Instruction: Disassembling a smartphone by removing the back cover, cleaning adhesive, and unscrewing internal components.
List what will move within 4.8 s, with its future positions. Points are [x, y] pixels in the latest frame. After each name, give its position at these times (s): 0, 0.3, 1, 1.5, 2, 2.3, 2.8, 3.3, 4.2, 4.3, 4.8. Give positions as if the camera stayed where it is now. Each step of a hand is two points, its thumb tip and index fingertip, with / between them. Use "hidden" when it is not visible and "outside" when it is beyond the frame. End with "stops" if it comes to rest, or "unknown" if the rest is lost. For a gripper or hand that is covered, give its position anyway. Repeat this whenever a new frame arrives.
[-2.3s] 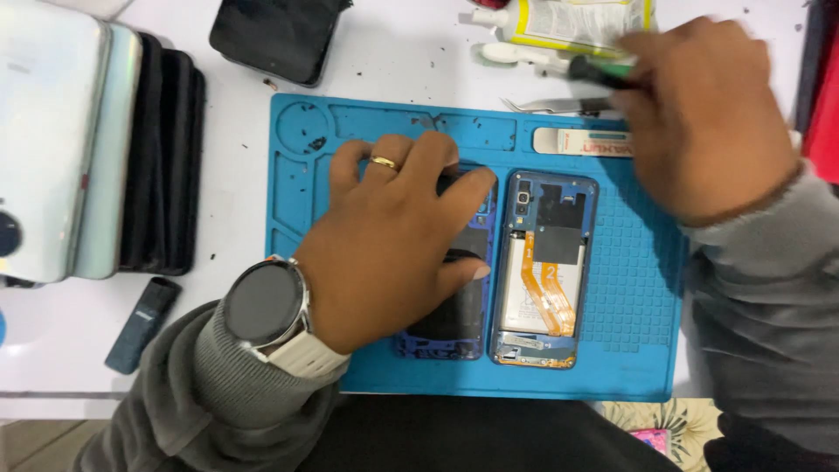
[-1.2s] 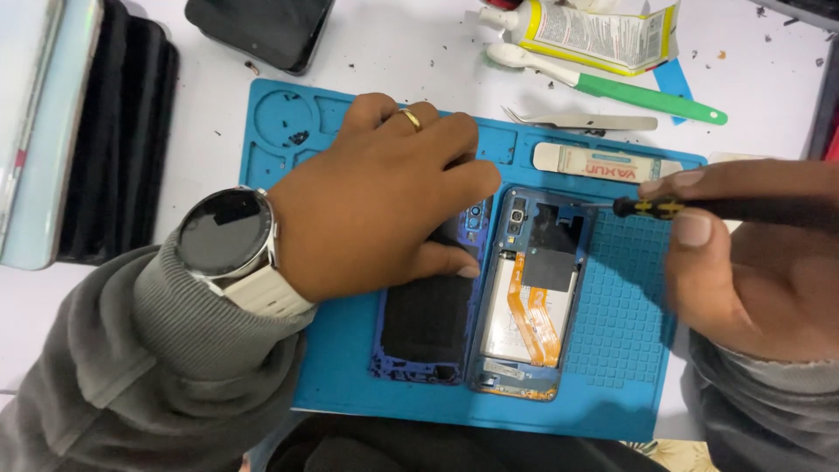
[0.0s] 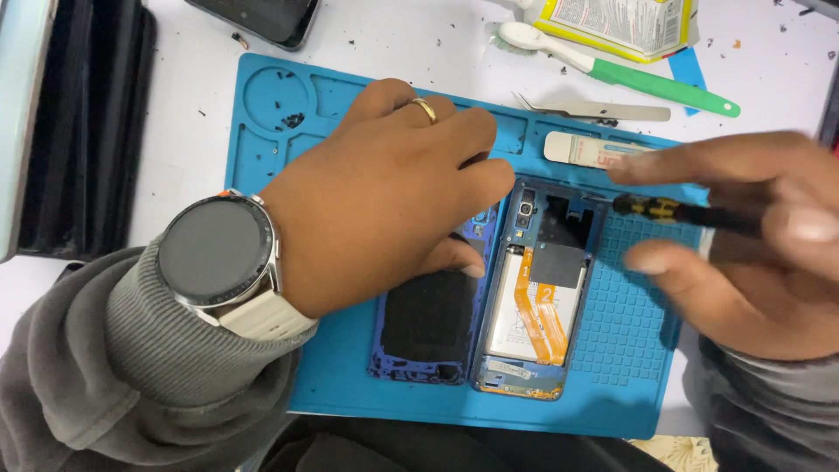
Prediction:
black and yellow precision screwdriver: [688, 214] [705, 191] [705, 192] [700, 204] [703, 185] [703, 184] [701, 182] [700, 186] [730, 188] [722, 193] [709, 193]
left hand: [476, 271]/[458, 202] [480, 267]/[458, 205] [471, 271]/[461, 217] [518, 239]/[499, 194] [455, 32]/[464, 93] [438, 17]/[461, 82] [476, 86]/[463, 74] [475, 158]/[478, 75] [520, 198]/[513, 240] [523, 203]/[506, 254] [514, 214]/[490, 258]
right hand: [656, 244]/[773, 208] [701, 201]/[673, 159] [699, 202]/[685, 164] [666, 213]/[697, 165] [687, 206]/[689, 157] [690, 197]/[687, 155] [678, 182]/[690, 155] [662, 201]/[680, 157] [762, 198]/[768, 148] [751, 205]/[762, 156] [738, 202]/[742, 159]

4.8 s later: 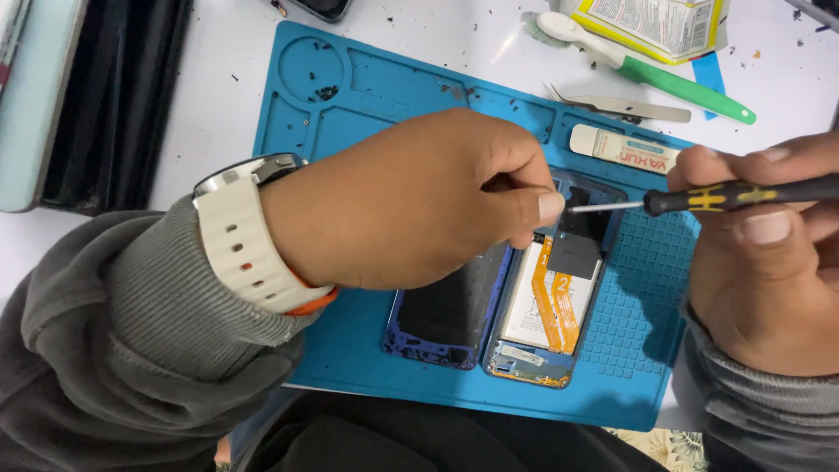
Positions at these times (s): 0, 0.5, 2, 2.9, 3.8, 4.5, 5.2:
black and yellow precision screwdriver: [734, 197] [687, 235] [679, 247] [679, 235] [732, 219] [633, 249] [619, 243]
left hand: [553, 204]/[526, 245] [493, 190]/[470, 229] [487, 60]/[475, 112] [512, 60]/[496, 97] [533, 203]/[485, 248] [525, 155]/[502, 189] [523, 133]/[511, 161]
right hand: [763, 205]/[767, 166] [680, 237]/[677, 209] [674, 267]/[678, 216] [704, 230]/[675, 213] [773, 230]/[772, 191] [617, 266]/[711, 232] [625, 254]/[696, 214]

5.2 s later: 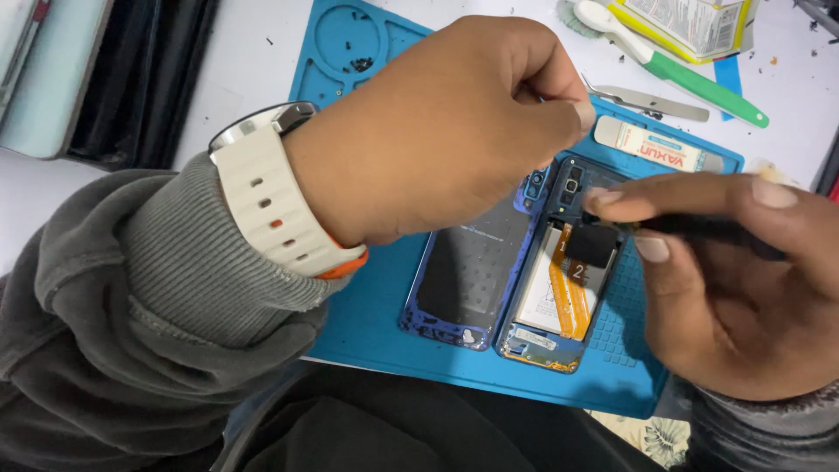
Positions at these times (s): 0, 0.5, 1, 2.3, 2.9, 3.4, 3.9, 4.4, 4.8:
black and yellow precision screwdriver: [662, 224] [690, 237] [704, 230] [704, 225] [686, 238] [691, 242] [675, 251] [678, 251] [682, 243]
left hand: [571, 112]/[558, 140] [586, 106]/[571, 129] [588, 111]/[574, 132] [590, 114]/[576, 134] [590, 113]/[579, 136] [574, 122]/[578, 137] [575, 123]/[573, 142] [571, 132]/[564, 152] [561, 146]/[560, 164]
right hand: [659, 238]/[756, 193] [643, 263]/outside [666, 244]/outside [685, 232]/[817, 165] [667, 258]/outside [668, 251]/outside [626, 274]/[834, 268] [628, 258]/[824, 274] [650, 247]/outside

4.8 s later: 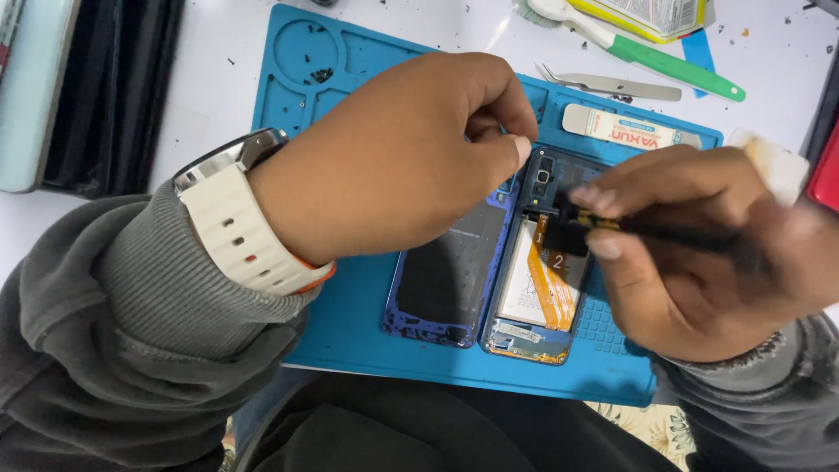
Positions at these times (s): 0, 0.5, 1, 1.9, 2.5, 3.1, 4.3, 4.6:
black and yellow precision screwdriver: [627, 226] [709, 171] [729, 158] [719, 157] [715, 217] [700, 224] [710, 226] [720, 228]
left hand: [513, 140]/[515, 157] [516, 193]/[503, 199] [528, 191]/[515, 210] [479, 171]/[504, 141] [466, 166]/[479, 156] [468, 129]/[485, 103] [458, 107]/[480, 79] [467, 112]/[492, 89]
right hand: [611, 233]/[783, 207] [709, 176]/[671, 170] [734, 153]/[725, 144] [726, 147]/[700, 142] [714, 217]/[705, 192] [692, 233]/[700, 177] [712, 277]/[795, 211] [738, 240]/[701, 212]

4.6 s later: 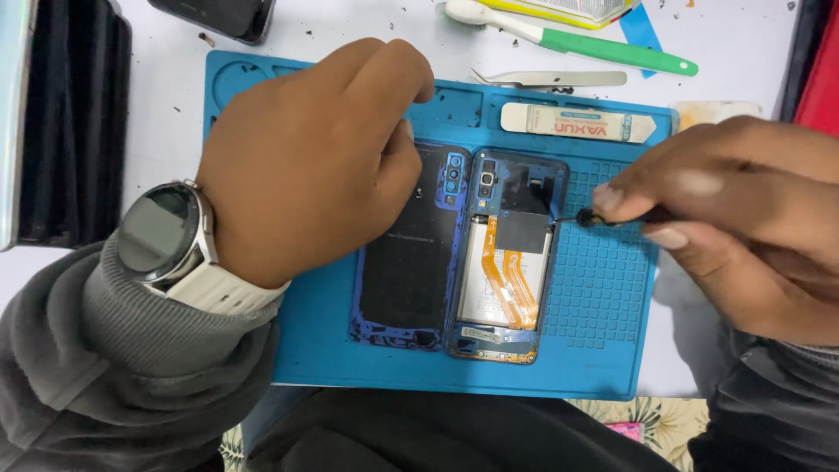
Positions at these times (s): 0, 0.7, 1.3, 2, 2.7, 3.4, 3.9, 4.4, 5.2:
black and yellow precision screwdriver: [642, 214] [637, 227] [638, 212] [641, 226] [631, 218] [639, 209] [639, 210] [651, 197] [641, 184]
left hand: [386, 127]/[403, 103] [390, 123]/[410, 104] [395, 130]/[412, 103] [399, 134]/[420, 110] [397, 136]/[419, 113] [397, 142]/[420, 118] [401, 141]/[424, 117] [398, 144]/[417, 121] [463, 230]/[464, 212]
right hand: [662, 224]/[622, 199] [679, 241]/[630, 176] [644, 246]/[606, 180] [647, 278]/[675, 225] [635, 243]/[598, 193] [634, 233]/[622, 202] [637, 232]/[615, 178] [657, 183]/[626, 175] [646, 173]/[644, 149]

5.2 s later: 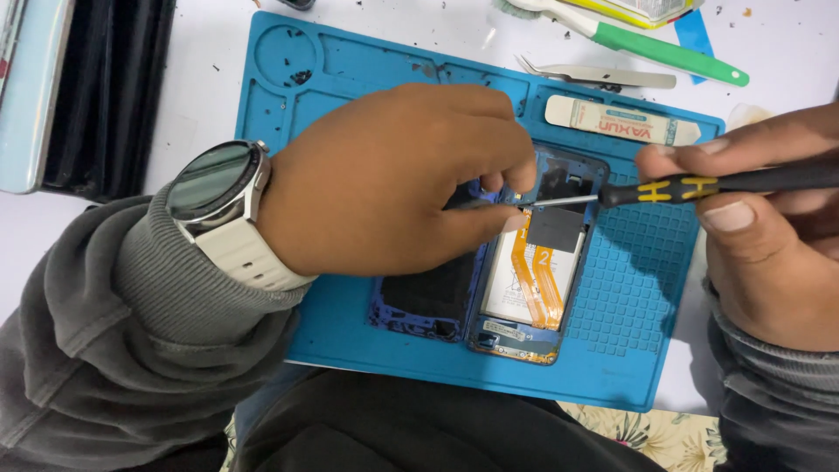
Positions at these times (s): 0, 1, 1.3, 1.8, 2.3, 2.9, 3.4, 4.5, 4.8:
black and yellow precision screwdriver: [695, 187] [732, 143] [731, 142] [721, 156] [721, 156] [734, 144] [731, 146] [729, 152] [730, 153]
left hand: [508, 218]/[512, 198] [462, 192]/[452, 208] [460, 195]/[453, 208] [481, 148]/[475, 167] [485, 146]/[473, 161] [481, 142]/[468, 158] stops
right hand: [705, 175]/[700, 152] [753, 114]/[737, 116] [747, 119]/[733, 115] [678, 142]/[726, 134] [679, 158]/[813, 75] [729, 136]/[712, 118] [725, 153]/[741, 98] [715, 158]/[762, 104] [730, 156]/[755, 105]

